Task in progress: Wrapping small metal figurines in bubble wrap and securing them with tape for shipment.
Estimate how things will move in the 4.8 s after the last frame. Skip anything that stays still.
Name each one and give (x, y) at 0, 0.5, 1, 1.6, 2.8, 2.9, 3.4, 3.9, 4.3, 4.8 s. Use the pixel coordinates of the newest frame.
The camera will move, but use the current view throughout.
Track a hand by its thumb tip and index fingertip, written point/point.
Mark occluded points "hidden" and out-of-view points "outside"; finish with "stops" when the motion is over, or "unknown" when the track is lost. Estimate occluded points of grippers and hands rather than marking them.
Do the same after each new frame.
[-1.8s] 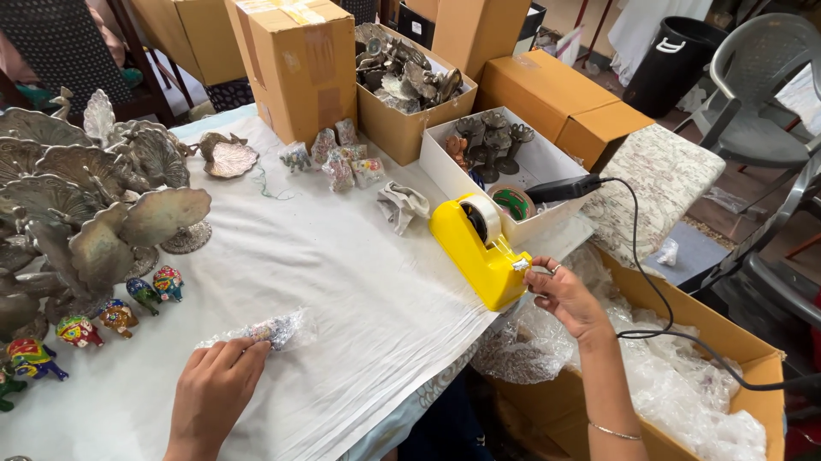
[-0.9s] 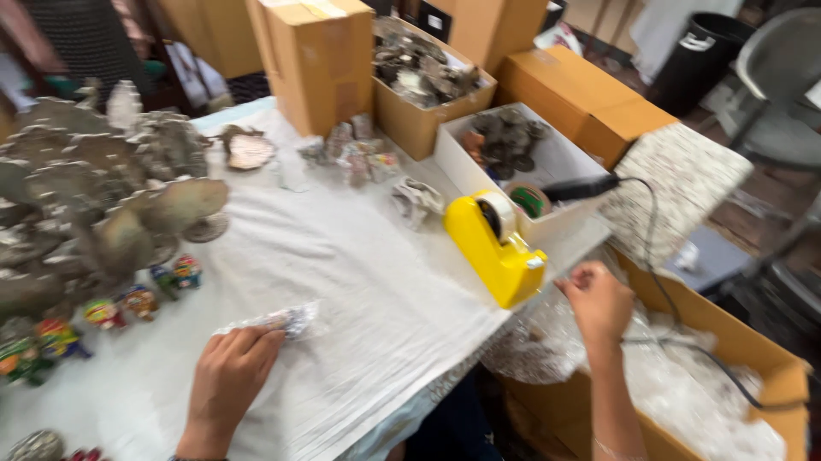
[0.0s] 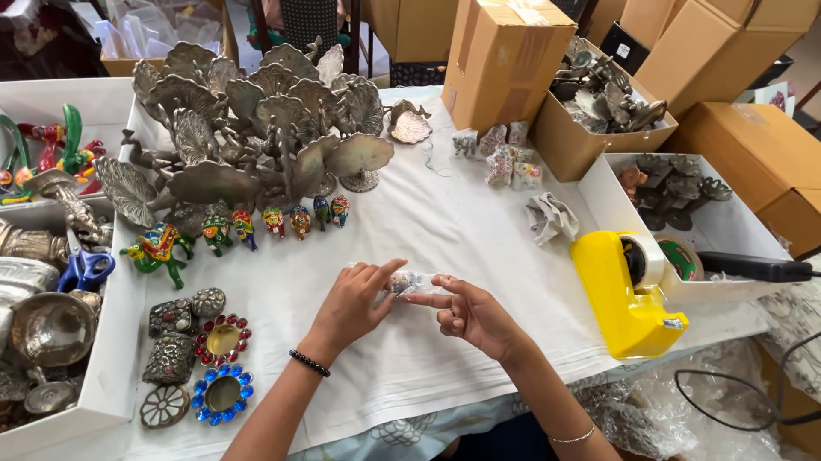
small figurine in bubble wrap: (402, 282) (407, 281) (408, 284) (396, 276) (393, 277) (393, 277) (392, 273) stops
left hand: (393, 297)/(402, 258) (389, 303)/(407, 290) (385, 313)/(412, 303) (360, 293)/(364, 288) (388, 307)/(392, 292) (389, 307)/(391, 292) (392, 305)/(392, 295) (392, 288)/(388, 281) (395, 289)/(387, 277) (400, 289)/(378, 268)
right hand: (445, 280)/(435, 282) (480, 277)/(442, 279) (431, 260)/(418, 249) (428, 286)/(414, 271) (409, 292)/(411, 279) (409, 292)/(412, 282) (407, 314)/(402, 293) (401, 294)/(406, 282) (405, 284)/(411, 280) (408, 287)/(421, 236)

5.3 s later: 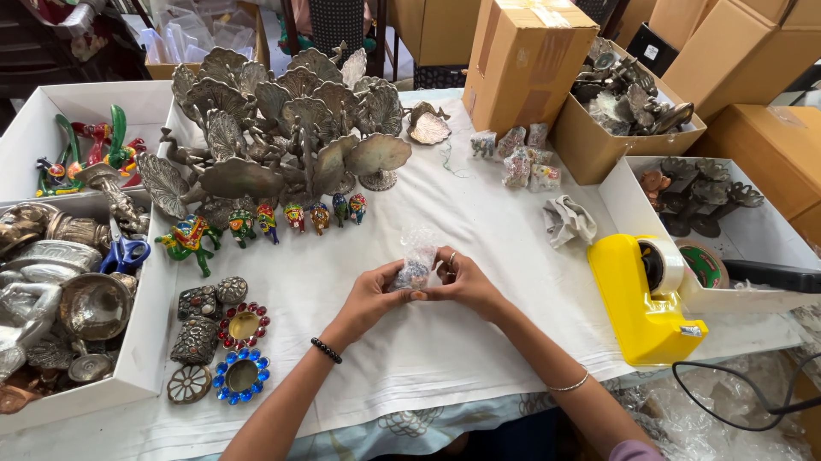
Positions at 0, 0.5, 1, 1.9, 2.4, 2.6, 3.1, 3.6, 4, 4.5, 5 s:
small figurine in bubble wrap: (414, 273) (420, 280) (420, 283) (421, 293) (419, 291) (419, 283) (421, 288) (417, 284) (414, 279) (404, 275) (395, 274)
left hand: (417, 295)/(414, 264) (426, 305)/(423, 267) (426, 304)/(424, 270) (426, 316)/(421, 249) (429, 318)/(429, 276) (427, 313)/(424, 271) (426, 312)/(431, 277) (425, 304)/(424, 269) (423, 298)/(412, 265) (419, 291)/(406, 253) (408, 280)/(405, 261)
right hand: (422, 295)/(422, 264) (443, 253)/(437, 259) (435, 268)/(433, 266) (443, 257)/(442, 247) (453, 244)/(437, 238) (440, 260)/(429, 254) (437, 260)/(436, 256) (442, 258)/(437, 254) (437, 264)/(433, 256) (419, 291)/(407, 280) (412, 300)/(406, 272)

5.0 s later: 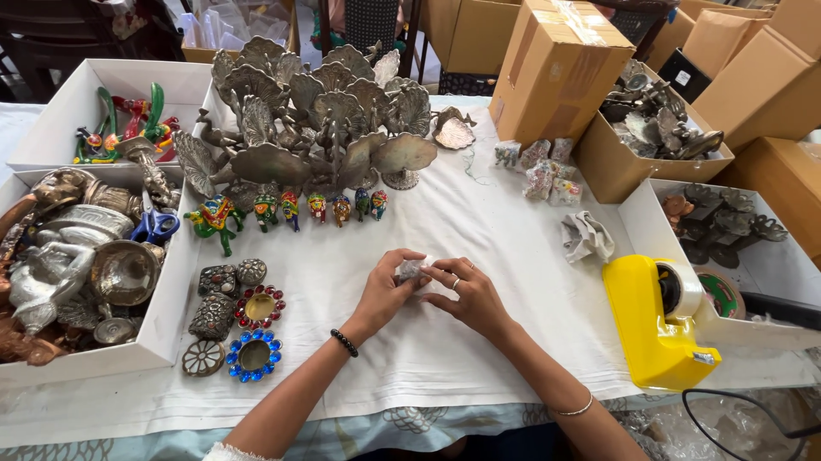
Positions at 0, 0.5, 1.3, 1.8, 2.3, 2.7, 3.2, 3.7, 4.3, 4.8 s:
strip of clear tape: hidden hidden hidden hidden (687, 330) (689, 332) (696, 325) (688, 371) (549, 324) (429, 284)
left hand: (424, 278)/(423, 259) (418, 276)/(413, 249) (415, 273)/(413, 268) (415, 286)/(413, 275) (415, 288)/(412, 282) (413, 286)/(409, 279) (411, 286)/(408, 280) (409, 287)/(406, 280) (418, 277)/(413, 264) (418, 277)/(420, 251)
right hand: (426, 298)/(423, 269) (428, 290)/(428, 266) (427, 291)/(428, 280) (510, 286)/(510, 276) (698, 338)/(697, 348) (686, 343)/(695, 348) (708, 339)/(704, 345) (697, 381)/(687, 378) (561, 367)/(561, 331) (438, 303)/(437, 301)

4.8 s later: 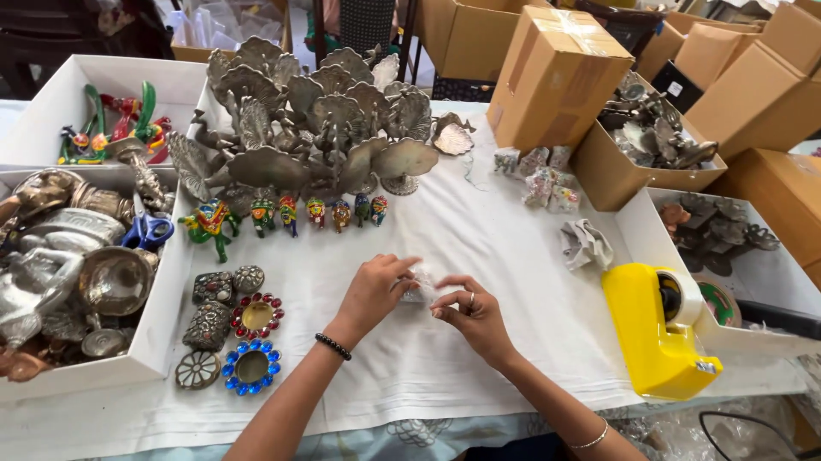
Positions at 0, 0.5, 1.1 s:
left hand: (416, 284)/(419, 258) (411, 283)/(422, 273) (420, 313)/(425, 276)
right hand: (436, 311)/(435, 309) (421, 295)/(427, 253) (423, 290)/(427, 246)

